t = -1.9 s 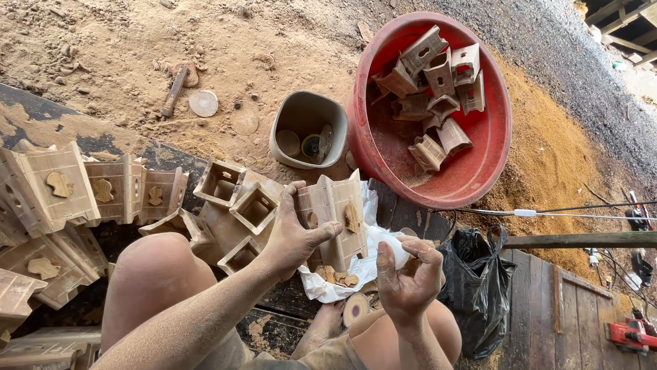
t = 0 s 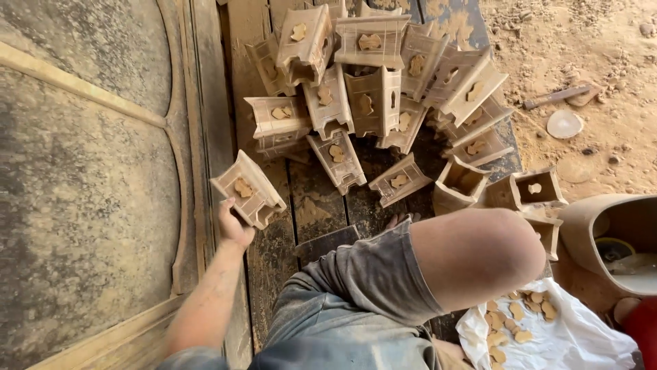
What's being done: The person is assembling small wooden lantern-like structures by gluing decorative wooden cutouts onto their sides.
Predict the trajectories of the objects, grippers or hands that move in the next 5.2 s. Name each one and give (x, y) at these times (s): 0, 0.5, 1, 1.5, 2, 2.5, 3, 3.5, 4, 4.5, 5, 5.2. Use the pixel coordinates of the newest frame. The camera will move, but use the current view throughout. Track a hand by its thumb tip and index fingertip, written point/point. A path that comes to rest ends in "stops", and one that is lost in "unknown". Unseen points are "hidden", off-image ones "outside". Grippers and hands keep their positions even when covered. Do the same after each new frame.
wooden lantern-like holder: (247, 189) (278, 173) (317, 188) stops
wooden lantern-like holder: (487, 257) (487, 257) (487, 257) (487, 257) (487, 257) (569, 307) outside outside outside outside outside outside
small white glue bottle: hidden hidden hidden outside (514, 331) (552, 359) outside outside outside outside outside outside
small decorative wooden cutout: hidden hidden hidden hidden hidden hidden outside outside outside (654, 365) outside (644, 365)
left hand: (236, 195)/(240, 181) (262, 178)/(263, 182) (276, 199)/(280, 201) (548, 278)/(571, 243) (459, 271)/(491, 248) (537, 309)/(562, 267) outside outside outside outside outside outside

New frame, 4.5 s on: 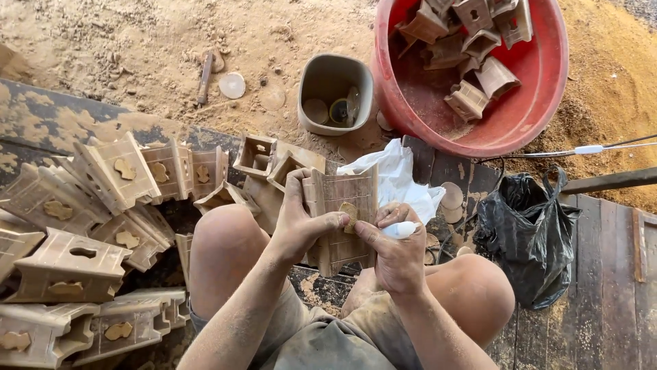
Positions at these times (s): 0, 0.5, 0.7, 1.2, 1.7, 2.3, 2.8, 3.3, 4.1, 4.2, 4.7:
small white glue bottle: (400, 230) (399, 231) (400, 233) (401, 238) (401, 237) (398, 239) (436, 221) (411, 231) (393, 223) stops
small decorative wooden cutout: (348, 216) (345, 220) (347, 221) (348, 221) (347, 220) (344, 222) (346, 224) (344, 229) (338, 233) stops
left hand: (363, 220)/(327, 175) (357, 220)/(323, 172) (356, 219)/(327, 171) (353, 221)/(318, 155) (354, 225)/(323, 161) (343, 222)/(312, 158) (357, 230)/(325, 167) (340, 233)/(316, 171) (336, 236)/(310, 173) (335, 235)/(309, 173) (333, 236)/(304, 175)
right hand: (355, 222)/(387, 227) (347, 225)/(383, 230) (351, 225)/(384, 230) (354, 226)/(387, 233) (354, 225)/(386, 233) (352, 226)/(383, 234) (399, 220)/(418, 216) (400, 241)/(393, 220) (398, 229)/(399, 212) stops

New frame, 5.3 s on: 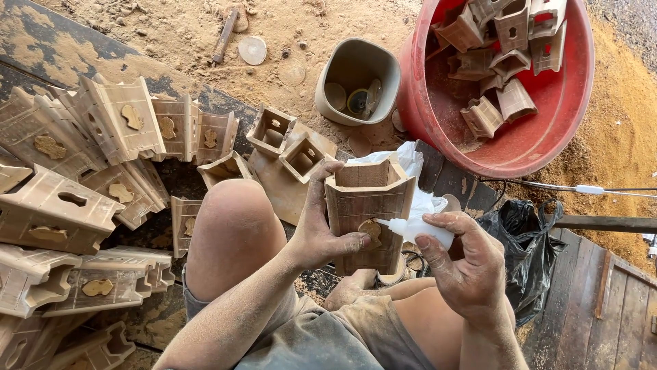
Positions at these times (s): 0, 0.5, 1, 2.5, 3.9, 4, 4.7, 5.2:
wooden lantern-like holder: (369, 217) (365, 216) (355, 210) (353, 210) (357, 212) (356, 212) (357, 211) (361, 203)
small decorative wooden cutout: (370, 233) (367, 233) (359, 220) (357, 219) (359, 217) (358, 217) (360, 216) (376, 201)
left hand: (366, 238)/(344, 168) (364, 237)/(340, 166) (355, 224)/(332, 162) (353, 223)/(331, 164) (355, 222)/(334, 167) (354, 223)/(334, 168) (350, 220)/(332, 166) (354, 203)/(334, 170)
right hand: (423, 238)/(432, 221) (427, 240)/(439, 223) (421, 243)/(432, 228) (413, 241)/(426, 229) (439, 242)/(448, 230) (438, 243)/(447, 230) (431, 242)/(437, 228) (417, 245)/(432, 235)

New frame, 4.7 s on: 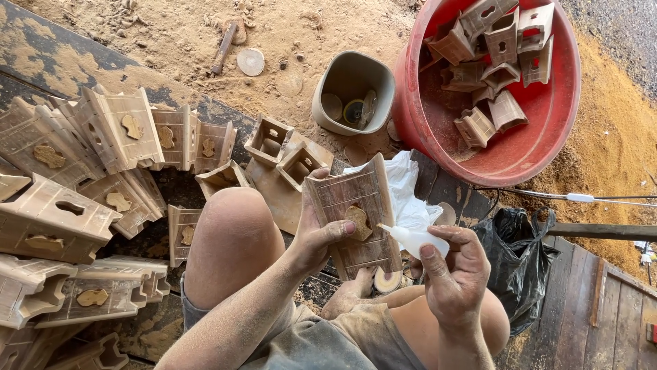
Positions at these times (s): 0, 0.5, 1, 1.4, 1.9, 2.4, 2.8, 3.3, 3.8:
small white glue bottle: (418, 242) (416, 242) (401, 241) (394, 240) (393, 240) (402, 241) (413, 242) stops
small decorative wooden cutout: (357, 223) (373, 209) stops
left hand: (347, 227)/(330, 174) (351, 210)/(332, 178) (357, 211)/(332, 183) stops
right hand: (427, 248)/(433, 234) (414, 252)/(428, 241) (395, 248)/(413, 240) (387, 246)/(406, 240) (383, 243)/(402, 241) (396, 247)/(420, 246) (407, 246)/(431, 243) (409, 248)/(433, 245) (411, 248)/(437, 247)

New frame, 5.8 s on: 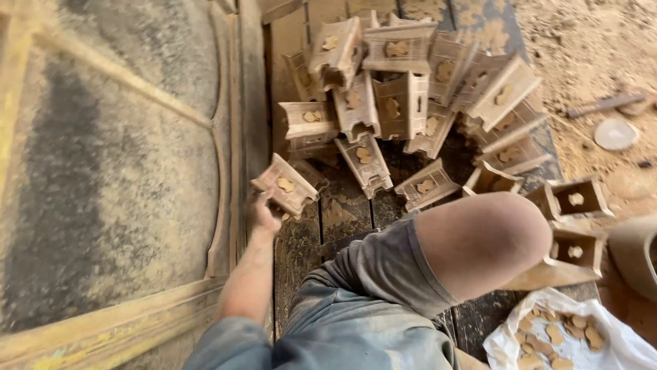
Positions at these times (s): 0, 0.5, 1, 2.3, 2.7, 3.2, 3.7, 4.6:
wooden lantern-like holder: (284, 186) (294, 177) (295, 180) (354, 197) hidden hidden hidden hidden
wooden lantern-like holder: (491, 181) (491, 181) (491, 181) (491, 181) (491, 181) (488, 193) (584, 156) outside
small white glue bottle: hidden hidden hidden outside outside (548, 358) (559, 366) outside
left hand: (268, 181)/(263, 174) (280, 183)/(280, 180) (278, 182)/(281, 169) (359, 159)/(339, 137) (479, 213)/(506, 185) (481, 209)/(480, 200) (569, 148)/(587, 127) outside

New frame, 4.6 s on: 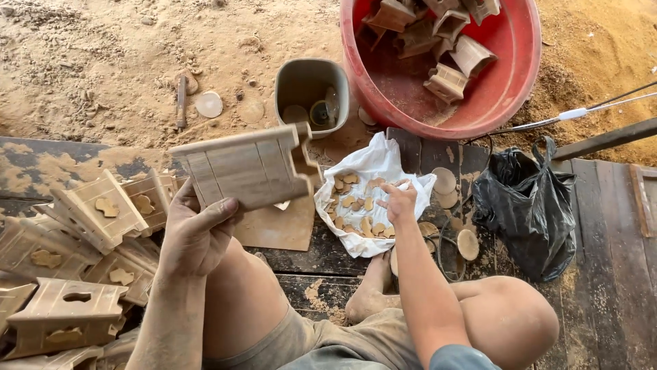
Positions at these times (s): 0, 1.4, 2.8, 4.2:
wooden lantern-like holder: (246, 169) (272, 215) (214, 237) (220, 243)
small white glue bottle: (402, 188) (333, 197) (272, 223) (275, 232)
small decorative wooden cutout: (377, 183) (278, 217) hidden (200, 249)
left hand: (235, 201)/(219, 173) (271, 204)/(265, 176) (236, 273)/(221, 251) (208, 256)/(191, 258)
right hand: (380, 185)/(398, 187) (290, 204)/(318, 204) (233, 236)/(267, 238) (239, 242)/(273, 244)

